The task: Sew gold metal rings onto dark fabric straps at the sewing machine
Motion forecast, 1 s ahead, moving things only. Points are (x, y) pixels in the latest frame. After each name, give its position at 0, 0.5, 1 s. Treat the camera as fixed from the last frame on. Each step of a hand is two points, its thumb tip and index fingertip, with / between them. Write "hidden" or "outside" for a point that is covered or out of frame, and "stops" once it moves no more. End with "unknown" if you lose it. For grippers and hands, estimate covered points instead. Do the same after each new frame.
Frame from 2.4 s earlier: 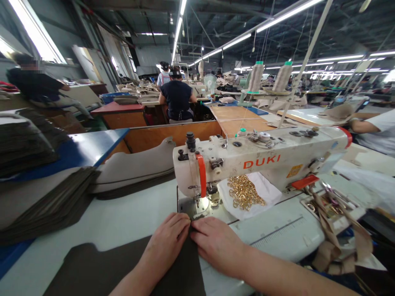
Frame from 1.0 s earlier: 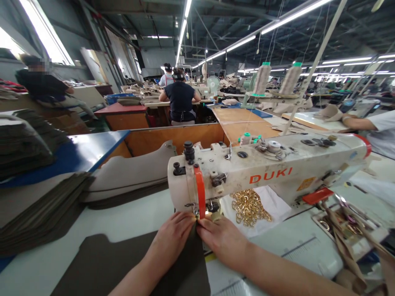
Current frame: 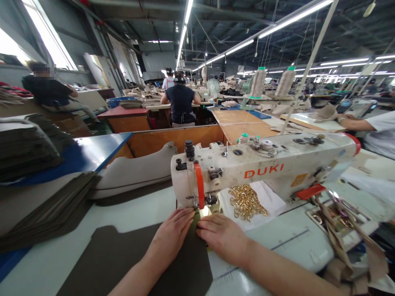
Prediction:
left hand: (191, 219)/(197, 215) (187, 228)/(197, 218) (187, 225)/(197, 217)

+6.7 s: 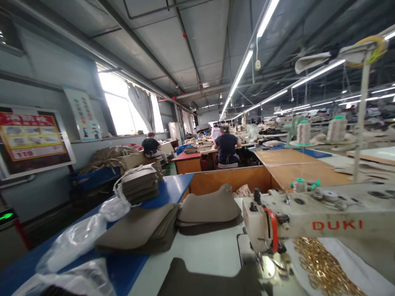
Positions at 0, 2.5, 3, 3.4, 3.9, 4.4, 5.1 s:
gold metal ring: hidden hidden (275, 276) (260, 282) (259, 289) (257, 288) (257, 292)

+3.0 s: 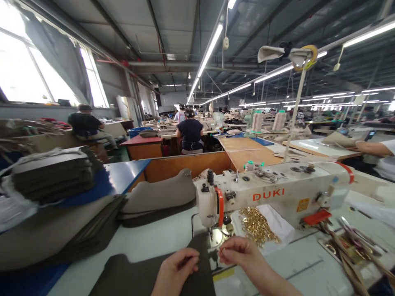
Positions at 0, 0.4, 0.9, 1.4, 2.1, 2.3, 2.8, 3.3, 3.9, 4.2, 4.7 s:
dark fabric panel: (151, 275) (151, 275) (151, 275) (151, 275) (151, 275) (151, 275) (151, 275) (151, 275) (151, 275) (151, 275) (147, 295)
gold metal ring: (220, 249) (206, 259) (205, 265) (203, 264) (202, 269) (201, 271) (200, 271) (203, 264) (203, 268) (203, 268) (200, 258)
short dark fabric strap: hidden hidden (198, 267) (198, 266) (198, 272) (197, 276) (199, 275) (205, 261) (205, 267) (207, 265) (205, 259)
left hand: (199, 259)/(198, 259) (198, 262)/(197, 262) (204, 266)/(199, 269) (199, 257)/(196, 261) (204, 276)/(199, 273) (198, 279)/(198, 273) (198, 278)/(196, 274) (203, 270)/(199, 266) (200, 271)/(200, 268) (198, 261)/(201, 258) (194, 280)/(198, 254)
right hand: (222, 254)/(219, 252) (207, 261)/(205, 261) (204, 262)/(202, 267) (201, 265)/(203, 263) (200, 269)/(203, 267) (200, 269)/(204, 267) (201, 283)/(205, 277) (204, 267)/(210, 269) (205, 269)/(208, 268) (212, 272)/(212, 273) (207, 261)/(207, 265)

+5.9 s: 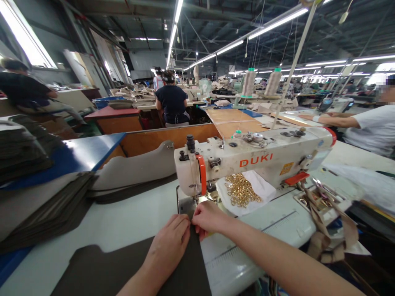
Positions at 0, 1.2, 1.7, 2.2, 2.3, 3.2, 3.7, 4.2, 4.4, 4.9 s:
dark fabric panel: (130, 267) (134, 259) (136, 259) (137, 256) (137, 256) (137, 256) (133, 264) (147, 239) stops
left hand: (187, 225)/(193, 227) (187, 226)/(195, 227) (185, 229)/(193, 231) (188, 225)/(195, 229) (189, 226)/(195, 229) (191, 227)/(196, 229) (186, 226)/(195, 227) (193, 207)/(201, 210) (193, 205)/(200, 206) (194, 204)/(200, 206)
right hand: (197, 226)/(194, 232) (209, 294)/(204, 280) (194, 263)/(188, 248) (194, 258)/(187, 244) (194, 259)/(187, 244) (195, 258)/(188, 242) (197, 243)/(193, 235) (203, 221)/(199, 218) (203, 218)/(198, 215) (202, 218)/(198, 215)

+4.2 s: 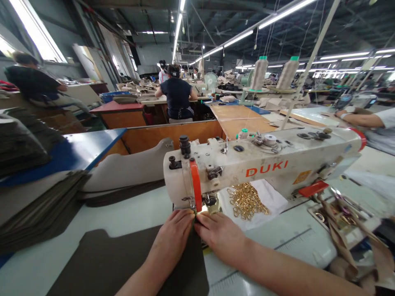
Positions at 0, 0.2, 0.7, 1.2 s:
left hand: (189, 219)/(198, 220) (189, 216)/(198, 216) (190, 215)/(197, 215) (188, 227)/(196, 217)
right hand: (200, 234)/(196, 229) (200, 230)/(195, 226) (199, 230)/(195, 225) (198, 244)/(195, 239)

